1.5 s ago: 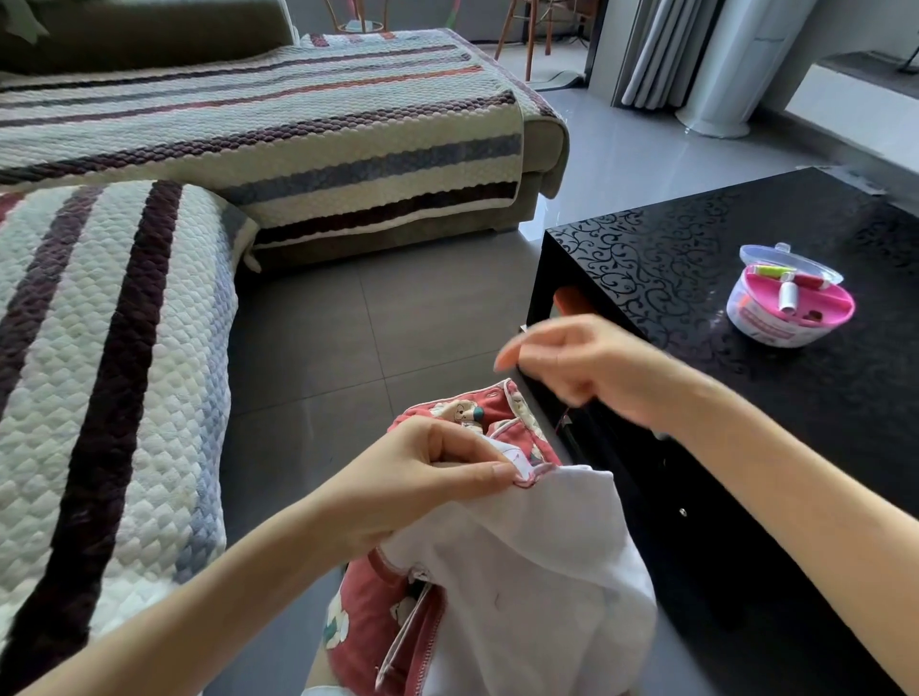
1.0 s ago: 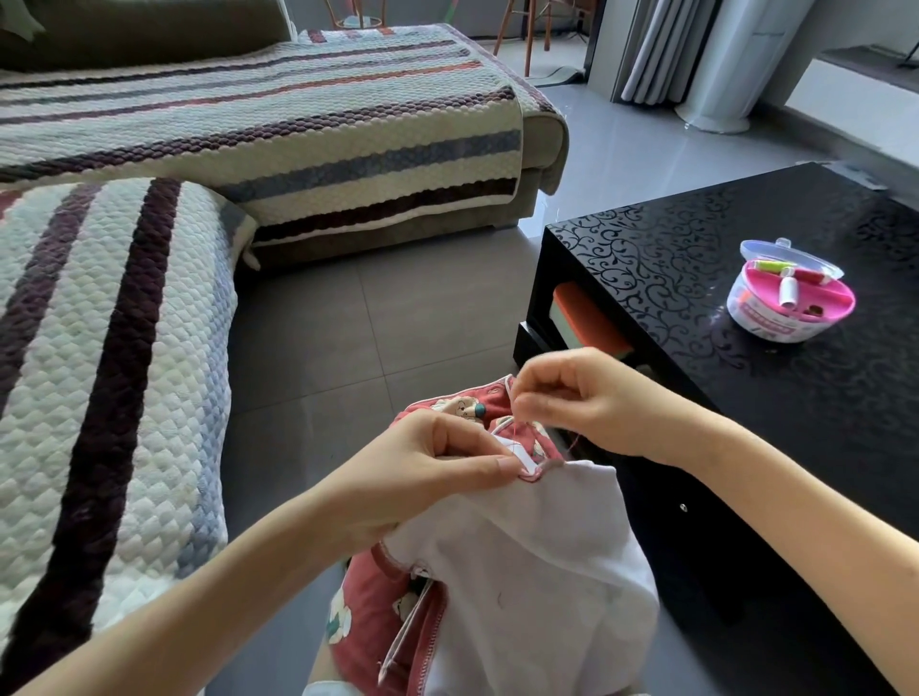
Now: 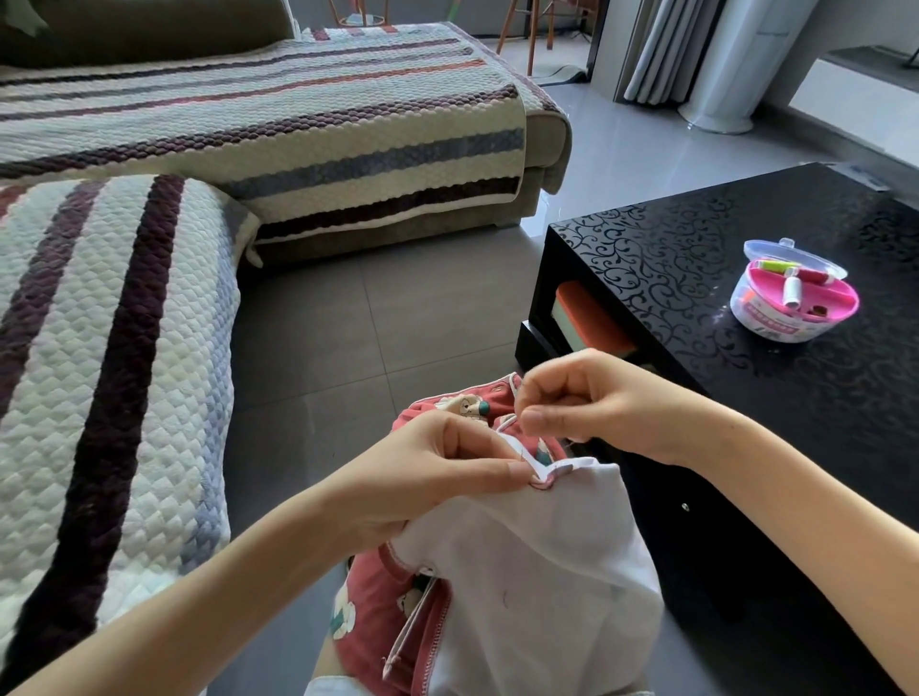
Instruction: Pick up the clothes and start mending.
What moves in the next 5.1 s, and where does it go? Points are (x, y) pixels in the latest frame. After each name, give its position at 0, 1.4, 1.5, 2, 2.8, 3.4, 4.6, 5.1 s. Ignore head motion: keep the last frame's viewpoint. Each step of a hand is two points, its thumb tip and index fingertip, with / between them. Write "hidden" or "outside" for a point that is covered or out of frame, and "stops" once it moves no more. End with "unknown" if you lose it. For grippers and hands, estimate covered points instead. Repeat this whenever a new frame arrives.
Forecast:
sewing needle with red thread: (517, 397) (557, 429) (553, 425) (555, 423) (582, 402) (575, 406) (546, 433) (545, 433)
left hand: (548, 479)/(554, 491) (507, 474)/(509, 485) (508, 468)/(504, 479) (511, 439)/(515, 450) (510, 448)/(499, 444) (534, 428)/(539, 443) (536, 432)/(540, 435) (532, 428)/(540, 432)
right hand: (511, 427)/(532, 439) (550, 469)/(578, 481) (544, 464)/(570, 481) (541, 447)/(570, 470) (566, 428)/(591, 445) (564, 434)/(577, 446) (571, 447)/(577, 462) (568, 445)/(560, 459)

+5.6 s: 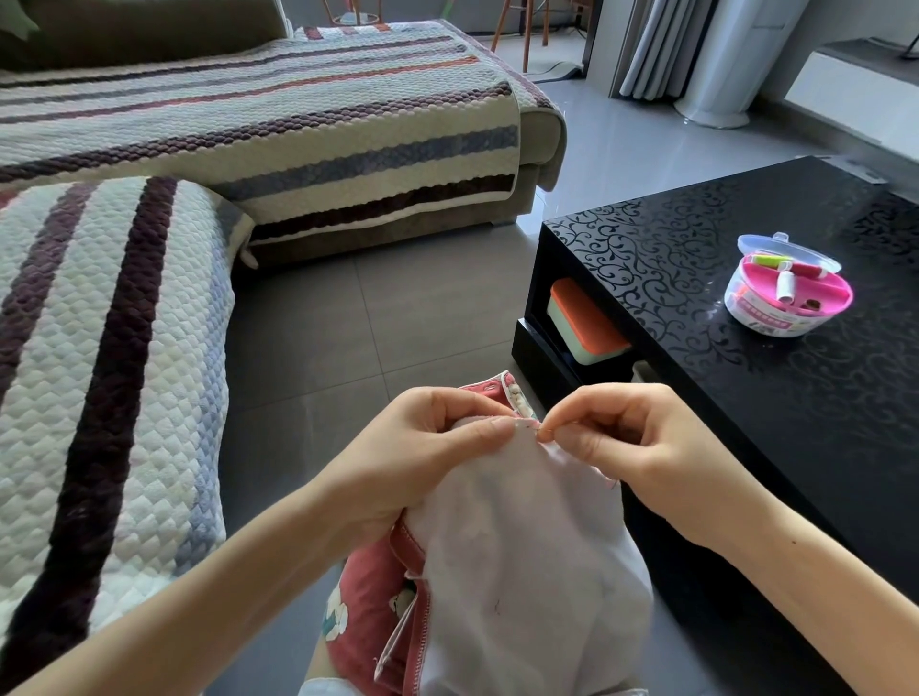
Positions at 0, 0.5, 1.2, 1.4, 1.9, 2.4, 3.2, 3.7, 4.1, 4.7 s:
sewing needle with red thread: (531, 428) (525, 422) (515, 412) (518, 414) (546, 338) (567, 281) (531, 402) (535, 348) (610, 334) (534, 457)
left hand: (528, 428)/(538, 439) (523, 431)/(532, 447) (537, 418)/(537, 442) (539, 425)/(543, 439) (539, 420)/(534, 444) (521, 445)/(529, 456) (524, 457)/(529, 466) (520, 472)/(526, 482) stops
right hand: (542, 435)/(539, 447) (539, 430)/(538, 437) (521, 421)/(501, 409) (527, 400)/(524, 405) (538, 390)/(525, 407) (560, 304)/(567, 311) (512, 432)/(514, 452) (523, 387)/(534, 401) (612, 345)/(620, 349) (506, 440)/(540, 461)

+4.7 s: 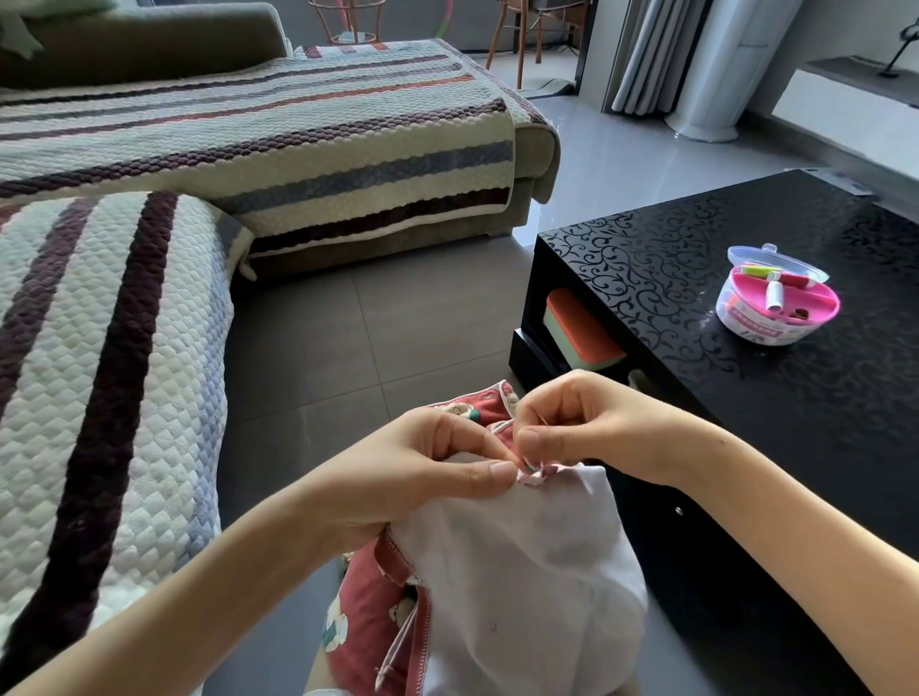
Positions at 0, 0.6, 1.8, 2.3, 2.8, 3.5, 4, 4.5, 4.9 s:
sewing needle with red thread: (530, 462) (507, 387) (519, 449) (514, 453) (515, 456) (517, 451) (505, 439) (522, 421) (525, 422)
left hand: (520, 477)/(527, 490) (507, 464)/(515, 473) (486, 439)/(497, 454) (492, 446)/(496, 458) (504, 450)/(505, 459) (509, 453)/(521, 465) (527, 458)/(521, 461) (527, 433)/(532, 453) (529, 431)/(530, 445)
right hand: (503, 447)/(536, 467) (507, 383)/(494, 399) (540, 467)/(542, 476) (543, 458)/(555, 478) (537, 472)/(538, 483) (543, 454)/(526, 459) (512, 463)/(524, 458) (533, 450)/(517, 458) (530, 432)/(522, 429)

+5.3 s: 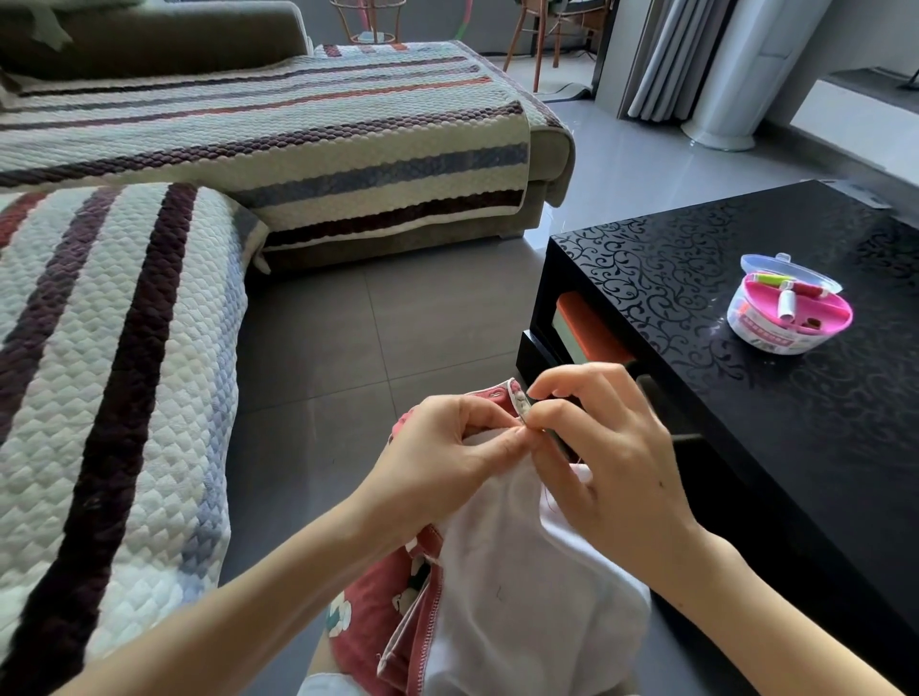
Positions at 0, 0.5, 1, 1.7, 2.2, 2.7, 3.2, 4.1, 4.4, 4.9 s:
red patterned jacket with white lining: (500, 551) (499, 563) (499, 557) (498, 551) (493, 555) (495, 555) (495, 555) (492, 538) (489, 526) (485, 517)
sewing needle with red thread: (527, 418) (605, 355) (649, 321) (540, 386) (534, 344) (521, 401) (526, 382) hidden hidden hidden
left hand: (541, 433)/(539, 444) (530, 457)/(537, 484) (505, 461)/(517, 463) (504, 463)/(523, 466) (502, 463)/(517, 468) (504, 463)/(520, 467) (504, 466)/(511, 467) (460, 443)/(464, 466) (478, 441)/(482, 457) (476, 436)/(486, 447)
right hand: (535, 408)/(528, 417) (527, 358)/(536, 368) (651, 315)/(648, 304) (507, 416)/(523, 435) (534, 364)/(527, 365) (504, 422)/(532, 444) (522, 367)/(529, 390) (542, 450)/(562, 471) (491, 433)/(472, 400) (485, 426)/(495, 445)

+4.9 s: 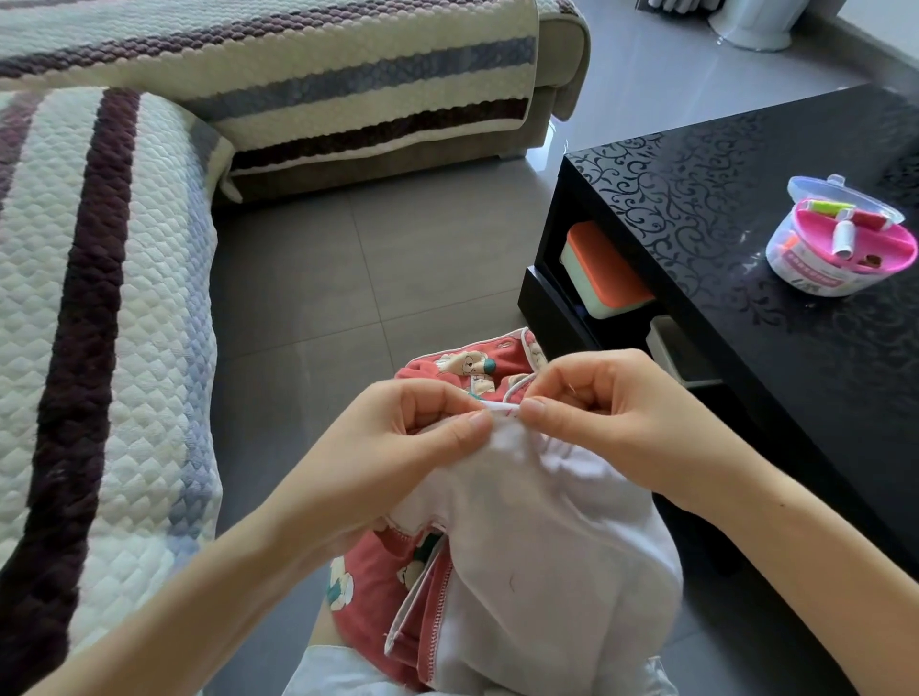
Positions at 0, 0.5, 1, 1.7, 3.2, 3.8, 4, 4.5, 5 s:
red patterned jacket with white lining: (510, 522) (511, 522) (511, 523) (514, 528) (521, 539) (521, 549) (521, 548) (531, 578) (538, 565)
sewing needle with red thread: hidden (521, 412) (518, 411) (519, 419) (537, 405) (540, 396) (594, 343) (658, 279) (548, 432)
left hand: (498, 423)/(508, 432) (495, 408)/(506, 414) (497, 406)/(509, 414) (517, 420)/(522, 428) (548, 420)/(548, 436) (565, 403)/(560, 419) (540, 422)/(552, 452) (547, 484)/(562, 486) (539, 469)/(568, 475)
right hand: (509, 411)/(518, 428) (552, 419)/(542, 438) (548, 418)/(539, 443) (543, 426)/(553, 450) (550, 416)/(545, 427) (552, 383)/(540, 394) (563, 393)/(545, 415) (659, 293)/(655, 293) (537, 436)/(530, 449)

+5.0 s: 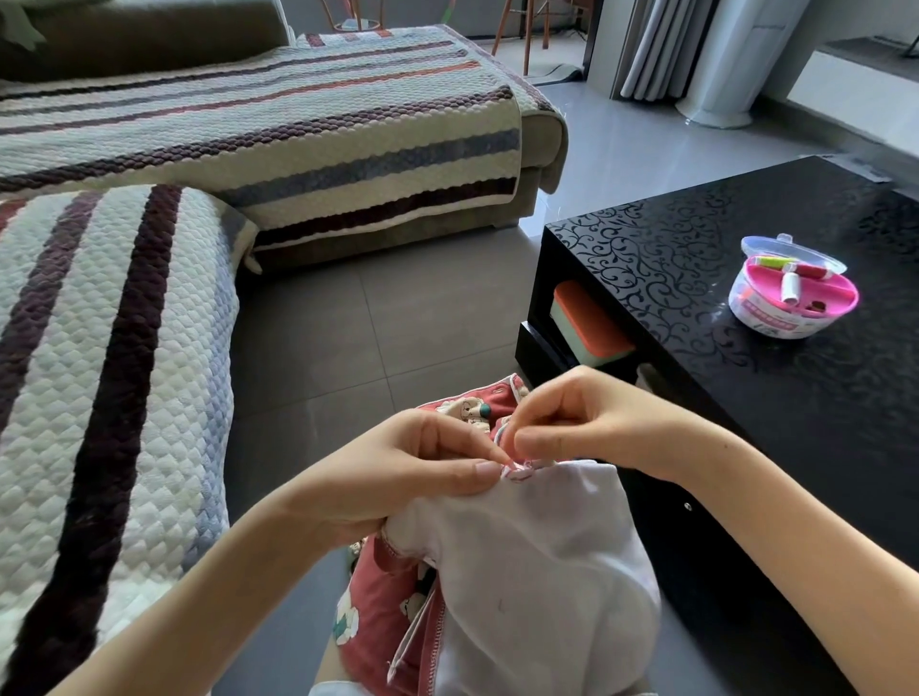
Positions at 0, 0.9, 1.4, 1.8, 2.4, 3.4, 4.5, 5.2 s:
sewing needle with red thread: (511, 448) (528, 332) (509, 383) (508, 388) hidden hidden hidden hidden
left hand: (503, 477)/(524, 479) (492, 483)/(513, 482) (493, 477)/(513, 479) (494, 478)/(509, 479) (493, 455)/(493, 481) (521, 458)/(518, 459) (456, 449)/(455, 426) (445, 425)/(437, 419)
right hand: (500, 449)/(500, 465) (537, 351)/(533, 348) (495, 417)/(516, 437) (491, 397)/(478, 403) (521, 465)/(546, 480) (486, 418)/(474, 403) (520, 415)/(538, 422) (537, 405)/(559, 415)

